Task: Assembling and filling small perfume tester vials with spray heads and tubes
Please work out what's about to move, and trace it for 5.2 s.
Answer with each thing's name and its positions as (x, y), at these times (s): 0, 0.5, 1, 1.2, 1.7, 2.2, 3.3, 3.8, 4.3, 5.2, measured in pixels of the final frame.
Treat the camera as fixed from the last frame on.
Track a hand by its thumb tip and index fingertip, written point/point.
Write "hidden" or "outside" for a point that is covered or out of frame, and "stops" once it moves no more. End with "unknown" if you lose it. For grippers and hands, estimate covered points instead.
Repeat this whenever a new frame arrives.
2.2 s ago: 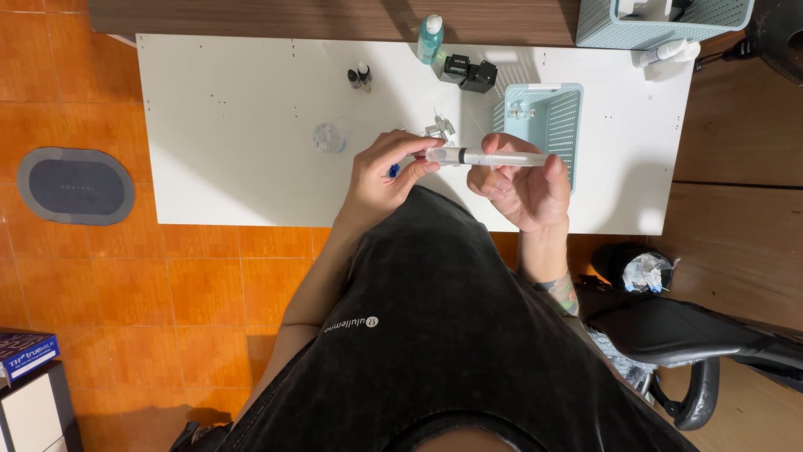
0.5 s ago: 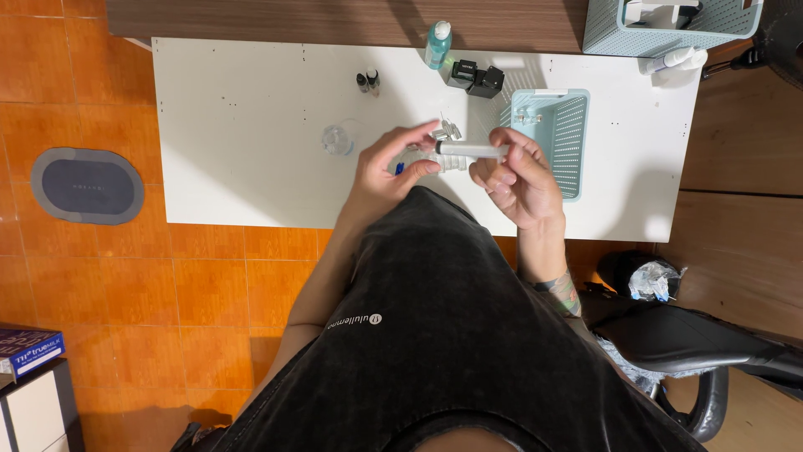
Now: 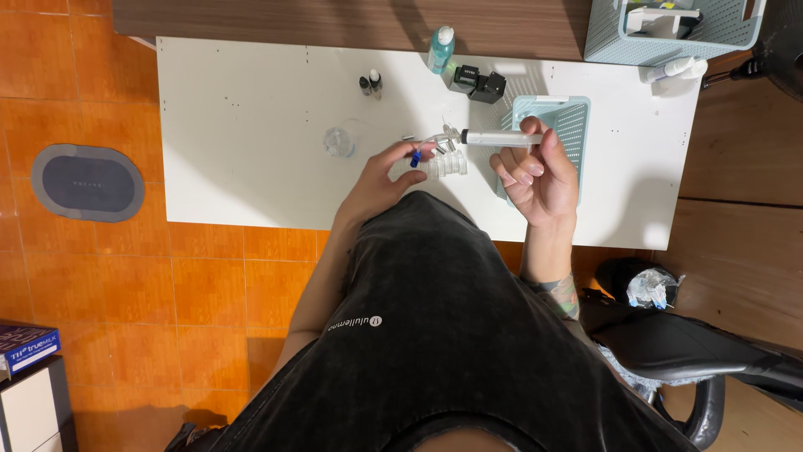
clear plastic syringe: (499, 138) (507, 136) (511, 140) (507, 142) (439, 159) (409, 151) (406, 162) (413, 176) stops
thin tube with blue connector: (415, 158) (415, 161) (415, 156) (414, 155) (389, 143) (359, 132) (364, 141) stops
left hand: (431, 174)/(433, 144) (420, 174)/(426, 143) (417, 169)/(424, 139) (413, 167)/(416, 133) (427, 162)/(450, 145) (387, 141)/(411, 131) (368, 133)/(398, 133) (398, 127)/(388, 163) (388, 122)/(398, 147) (386, 125)/(395, 154)
right hand: (552, 135)/(529, 130) (559, 134)/(538, 129) (565, 139)/(543, 133) (561, 142)/(538, 135) (451, 167)/(439, 150) (422, 174)/(433, 184) (423, 180)/(432, 190) (417, 190)/(427, 192) (417, 187)/(427, 184) (417, 190)/(430, 197)

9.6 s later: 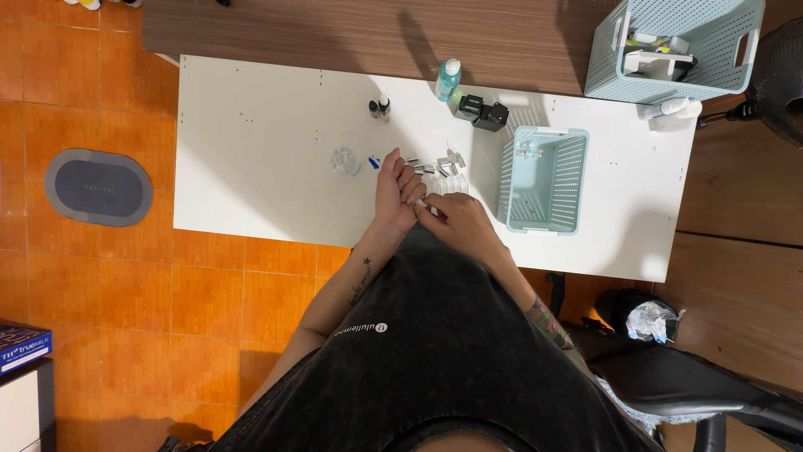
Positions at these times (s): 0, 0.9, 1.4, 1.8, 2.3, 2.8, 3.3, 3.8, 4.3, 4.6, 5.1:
clear plastic syringe: (413, 193) (415, 199) (415, 198) (414, 199) (413, 197) (420, 168) (438, 165) (512, 140) (529, 136) (532, 135) (556, 132)
thin tube with blue connector: (374, 163) (373, 159) (371, 160) (369, 158) (366, 155) (367, 132) (383, 131) (430, 172) (438, 186) (444, 195) (448, 205)
left hand: (398, 149)/(396, 175) (396, 147)/(393, 172) (394, 145)/(389, 170) (392, 142)/(387, 168) (389, 140)/(386, 165) (381, 124)/(401, 140) (409, 153)/(423, 138) (475, 212)/(473, 167) (470, 180)/(474, 174) (477, 184)/(479, 180) (485, 191)/(493, 192)
right hand: (417, 210)/(432, 217) (421, 213)/(437, 222) (424, 217)/(440, 227) (426, 221)/(442, 230) (429, 223)/(445, 233) (452, 203)/(456, 221) (478, 202)/(464, 166) (500, 150)/(489, 133) (522, 149)/(511, 116) (523, 153)/(503, 128) (547, 152)/(526, 141)

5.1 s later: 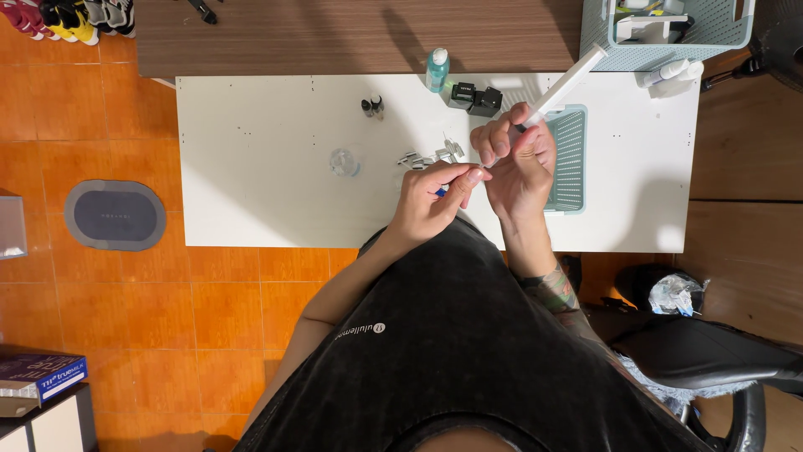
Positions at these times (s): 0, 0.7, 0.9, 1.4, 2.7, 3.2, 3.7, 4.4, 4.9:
clear plastic syringe: (542, 107) (529, 128) (454, 167) (453, 170) (462, 159) (466, 156) (465, 155) (502, 138) (531, 151)
thin tube with blue connector: (442, 192) (430, 189) (425, 187) (420, 179) (439, 175) (439, 173) (441, 173) (377, 166) hidden
left hand: (477, 175)/(485, 175) (442, 170)/(460, 178) (419, 160)/(444, 170) (381, 144)/(405, 148) (436, 166)/(443, 162) (440, 166)/(446, 163) (444, 170)/(447, 166) (372, 152)/(386, 146) (377, 207)/(374, 212)
right hand: (535, 128)/(514, 120) (510, 145)/(499, 133) (435, 193)/(434, 177) (424, 189)/(422, 169) (444, 176)/(439, 171) (446, 170)/(440, 170) (455, 174)/(443, 173) (502, 147)/(479, 141) (522, 154)/(516, 145)

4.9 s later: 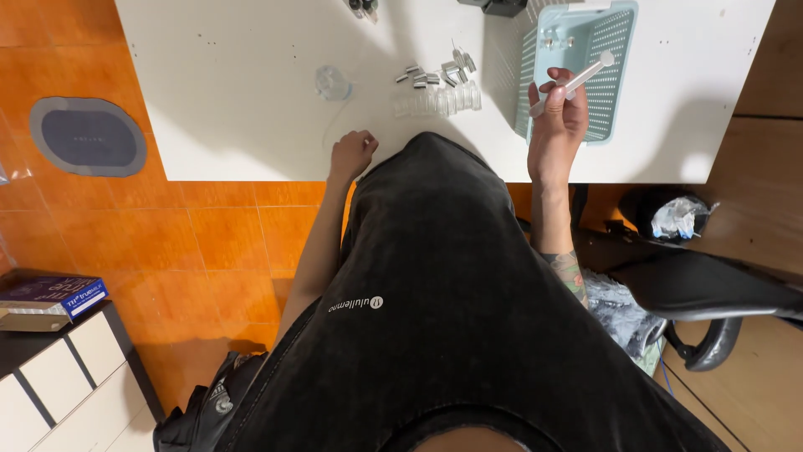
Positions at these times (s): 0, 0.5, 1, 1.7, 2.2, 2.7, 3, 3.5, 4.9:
clear plastic syringe: (568, 85) (529, 108) (495, 151) (559, 172) (570, 171) (576, 173) (578, 175) (560, 162) (540, 157)
small clear glass vial: (399, 107) (399, 107) (392, 108) (420, 89) (446, 83) (450, 86) stops
left hand: (375, 141)/(372, 146) (402, 119)/(384, 89) (396, 119)/(388, 94) (441, 92)/(424, 60) (471, 86)/(463, 60) (474, 93)/(467, 68) stops
right hand: (558, 91)/(550, 77) (514, 108)/(520, 92) (498, 180)/(496, 96) (586, 136)/(527, 69) (635, 163)/(547, 106) (631, 148)/(541, 102) (638, 135)/(545, 95) (632, 124)/(546, 89) (619, 110)/(555, 86)

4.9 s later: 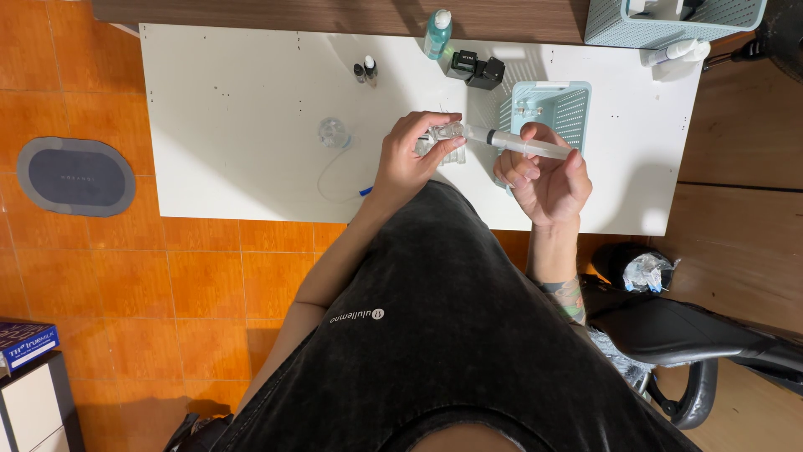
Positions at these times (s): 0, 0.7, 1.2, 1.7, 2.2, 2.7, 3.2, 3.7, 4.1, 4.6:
clear plastic syringe: (517, 143) (508, 143) (502, 143) (496, 141) (470, 137) (491, 129) (469, 170) (464, 176) stops
small clear glass vial: (443, 132) (439, 132) (438, 133) (439, 135) (432, 137) (420, 129) (406, 138) (405, 155) (397, 139) (398, 132)
left hand: (462, 138)/(454, 121) (459, 139)/(452, 122) (459, 141)/(448, 123) (458, 142)/(450, 125) (458, 143)/(450, 125) (444, 137)/(431, 117) (424, 145)/(410, 128) (422, 160)/(411, 142) (412, 146)/(400, 129) (415, 139)/(403, 119)
right hand: (577, 154)/(526, 135) (570, 151)/(523, 136) (557, 153)/(520, 138) (544, 146)/(514, 135) (510, 135)/(495, 127) (514, 162)/(504, 139) (464, 191)/(463, 178) (454, 122)/(459, 115) (454, 124)/(460, 124) (463, 131)/(458, 126)

